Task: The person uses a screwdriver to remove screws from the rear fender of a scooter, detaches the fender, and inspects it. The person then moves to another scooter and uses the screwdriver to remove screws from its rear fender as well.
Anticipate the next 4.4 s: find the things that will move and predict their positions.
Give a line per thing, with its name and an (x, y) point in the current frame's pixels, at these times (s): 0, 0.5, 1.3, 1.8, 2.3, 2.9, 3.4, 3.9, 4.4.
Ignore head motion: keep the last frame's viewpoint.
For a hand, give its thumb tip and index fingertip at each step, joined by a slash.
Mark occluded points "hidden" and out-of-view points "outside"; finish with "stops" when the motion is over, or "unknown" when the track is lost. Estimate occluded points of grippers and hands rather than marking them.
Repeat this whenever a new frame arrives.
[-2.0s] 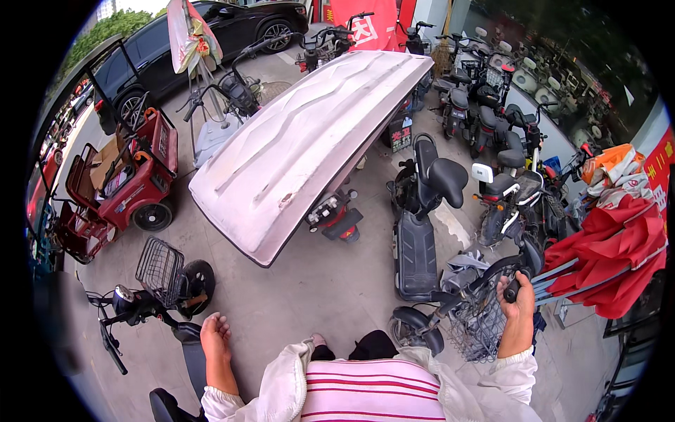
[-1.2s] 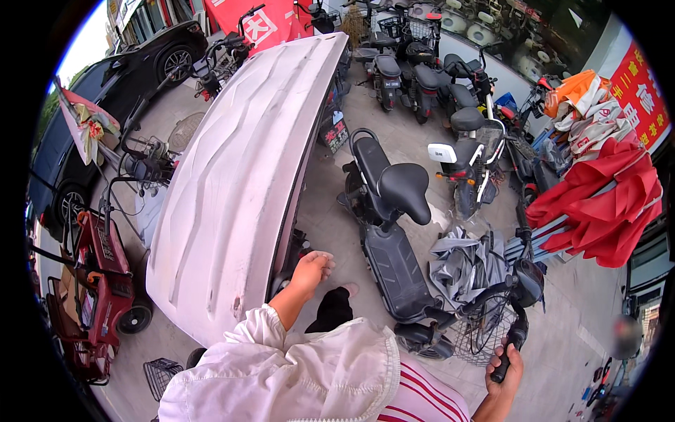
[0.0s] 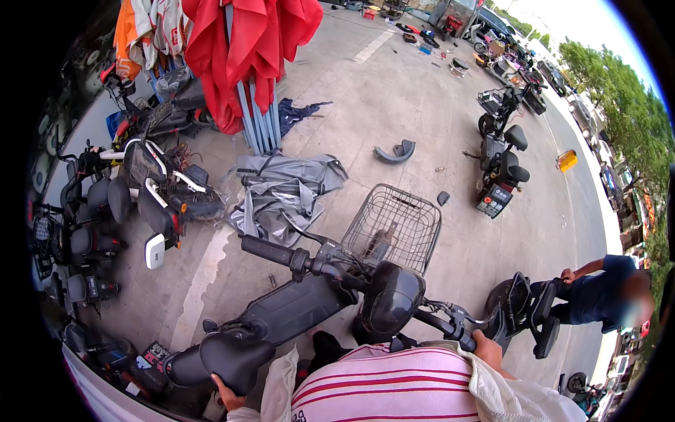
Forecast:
black electric scooter with wire basket: (276, 319) (289, 307) (343, 267) (372, 234) (392, 199) (385, 194) stops
left hand: (212, 375)/(229, 370) (234, 363)/(244, 359) (299, 318)/(305, 322) (346, 272)/(348, 280) (384, 213)/(385, 222) (383, 168)/(381, 182) (398, 219)/(392, 226) (436, 226)/(423, 228) (411, 208)/(406, 193)
right hand: (463, 349)/(472, 340) (480, 317)/(488, 311) (511, 251)/(517, 251) (524, 193)/(526, 190) (517, 137)/(519, 132) (493, 204)/(493, 199) (478, 284)/(476, 287) (488, 274)/(487, 279) (449, 191)/(450, 188)

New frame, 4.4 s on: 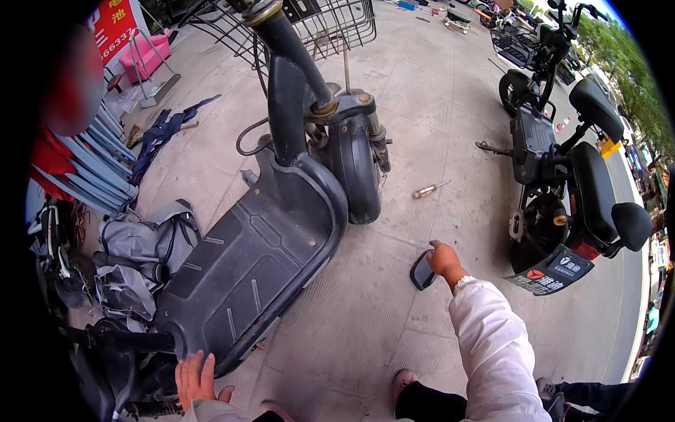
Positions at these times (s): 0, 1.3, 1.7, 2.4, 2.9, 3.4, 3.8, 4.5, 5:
screwdriver with brownish handle: (430, 189) (425, 224) (337, 364) (234, 406) (231, 402) (227, 401) (226, 399) (230, 397) (229, 408)
left hand: (238, 388)/(212, 352) (246, 346)/(214, 315) (226, 389)/(211, 383) (199, 370)/(206, 363) (214, 380)/(203, 363) (214, 379)/(200, 361) (212, 377)/(199, 361) (214, 377)/(211, 370) (224, 393)/(231, 387)
right hand: (431, 257)/(435, 246) (420, 221)/(418, 221) (357, 369)/(352, 370) (238, 411)/(244, 411) (235, 413)/(232, 403) (235, 412)/(231, 399) (234, 410)/(230, 396) (233, 402)/(235, 397) (236, 412)/(235, 414)

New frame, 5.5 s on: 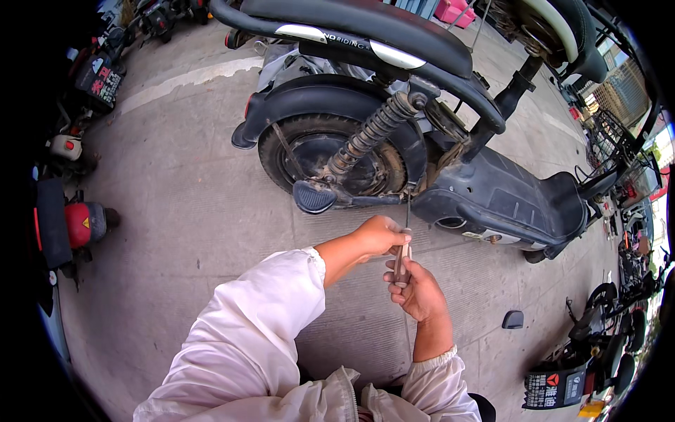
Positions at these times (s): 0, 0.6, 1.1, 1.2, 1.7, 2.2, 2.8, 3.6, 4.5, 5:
left hand: (414, 236)/(407, 240) (408, 241)/(406, 244) (415, 237)/(409, 245) (421, 246)/(410, 250) (421, 253)/(411, 253) (420, 255)/(409, 252) (420, 249)/(416, 247) (419, 253)/(415, 244) (411, 250)/(408, 243) (411, 249)/(409, 245)
right hand: (401, 263)/(392, 265) (396, 266)/(390, 272) (405, 265)/(395, 267) (399, 268)/(399, 270) (401, 268)/(401, 275) (399, 270)/(401, 276) (408, 268)/(401, 273) (403, 269)/(403, 277) (398, 269)/(397, 275) (405, 265)/(395, 273)

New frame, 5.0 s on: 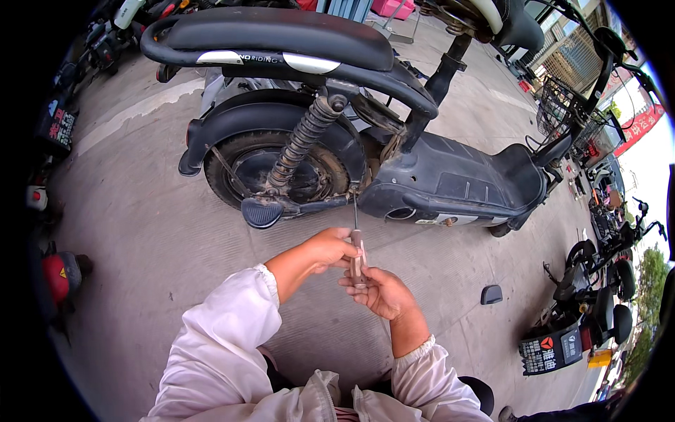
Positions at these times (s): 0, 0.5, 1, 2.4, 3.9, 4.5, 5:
screwdriver with brownish handle: (358, 243) (354, 244) (358, 243) (355, 246) (338, 309) (306, 279) (300, 273)
left hand: (366, 247)/(364, 244) (358, 239)/(363, 235) (356, 188)/(353, 196) (358, 187)/(355, 198) (301, 276)/(300, 275) (222, 172)/(237, 170) (201, 146)/(220, 142)
right hand: (361, 263)/(354, 272) (354, 268)/(352, 276) (349, 275)/(352, 280) (346, 272)/(346, 278) (348, 328)/(348, 324) (324, 307)/(317, 301) (315, 303)/(308, 296)

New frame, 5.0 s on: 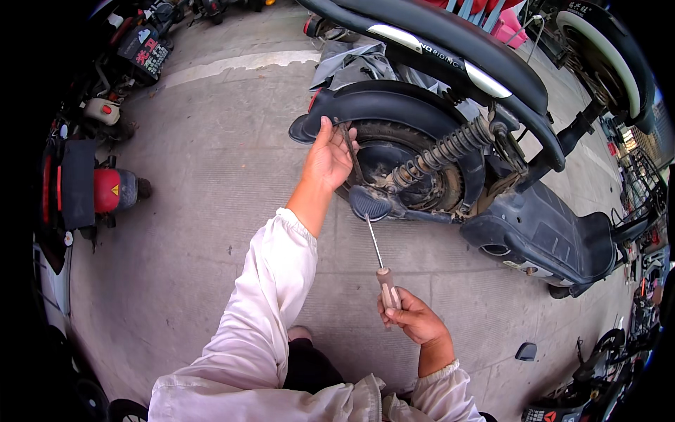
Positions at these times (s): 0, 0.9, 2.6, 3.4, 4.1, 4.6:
screwdriver with brownish handle: (384, 275) (422, 329) (406, 342) (319, 194) (309, 187) (302, 182)
left hand: (321, 116)/(340, 119) (299, 113)/(319, 128) (327, 116)/(353, 141) (340, 137)/(352, 142) stops
right hand: (388, 310)/(382, 300) (424, 342)/(426, 329) (400, 351)/(402, 344) (304, 210)/(327, 204) (312, 210)/(289, 193) (296, 189)/(275, 199)

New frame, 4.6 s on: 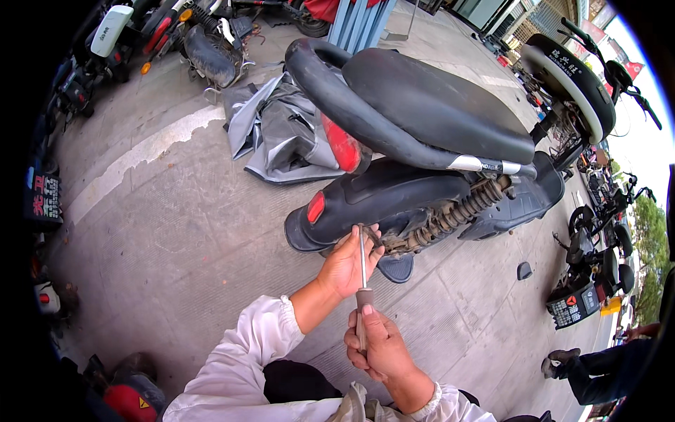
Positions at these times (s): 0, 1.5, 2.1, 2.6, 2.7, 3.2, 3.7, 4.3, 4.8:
screwdriver with brownish handle: (364, 295) (361, 294) (355, 294) (366, 297) (364, 295) (364, 296) (362, 295) (356, 298) (319, 279)
left hand: (352, 227)/(365, 226) (334, 222)/(356, 224) (332, 223)/(356, 223) (341, 223)/(368, 226) (343, 224)/(370, 227) (343, 224)/(369, 227) (344, 225)/(371, 225) (331, 250)/(353, 264) (328, 308)/(309, 306)
right hand: (368, 306)/(351, 323) (368, 310)/(346, 312) (361, 308)/(346, 313) (368, 312)/(357, 319) (361, 312)/(355, 320) (358, 310)/(354, 321) (364, 295)/(354, 317) (358, 294)/(343, 308) (366, 269)/(341, 274)

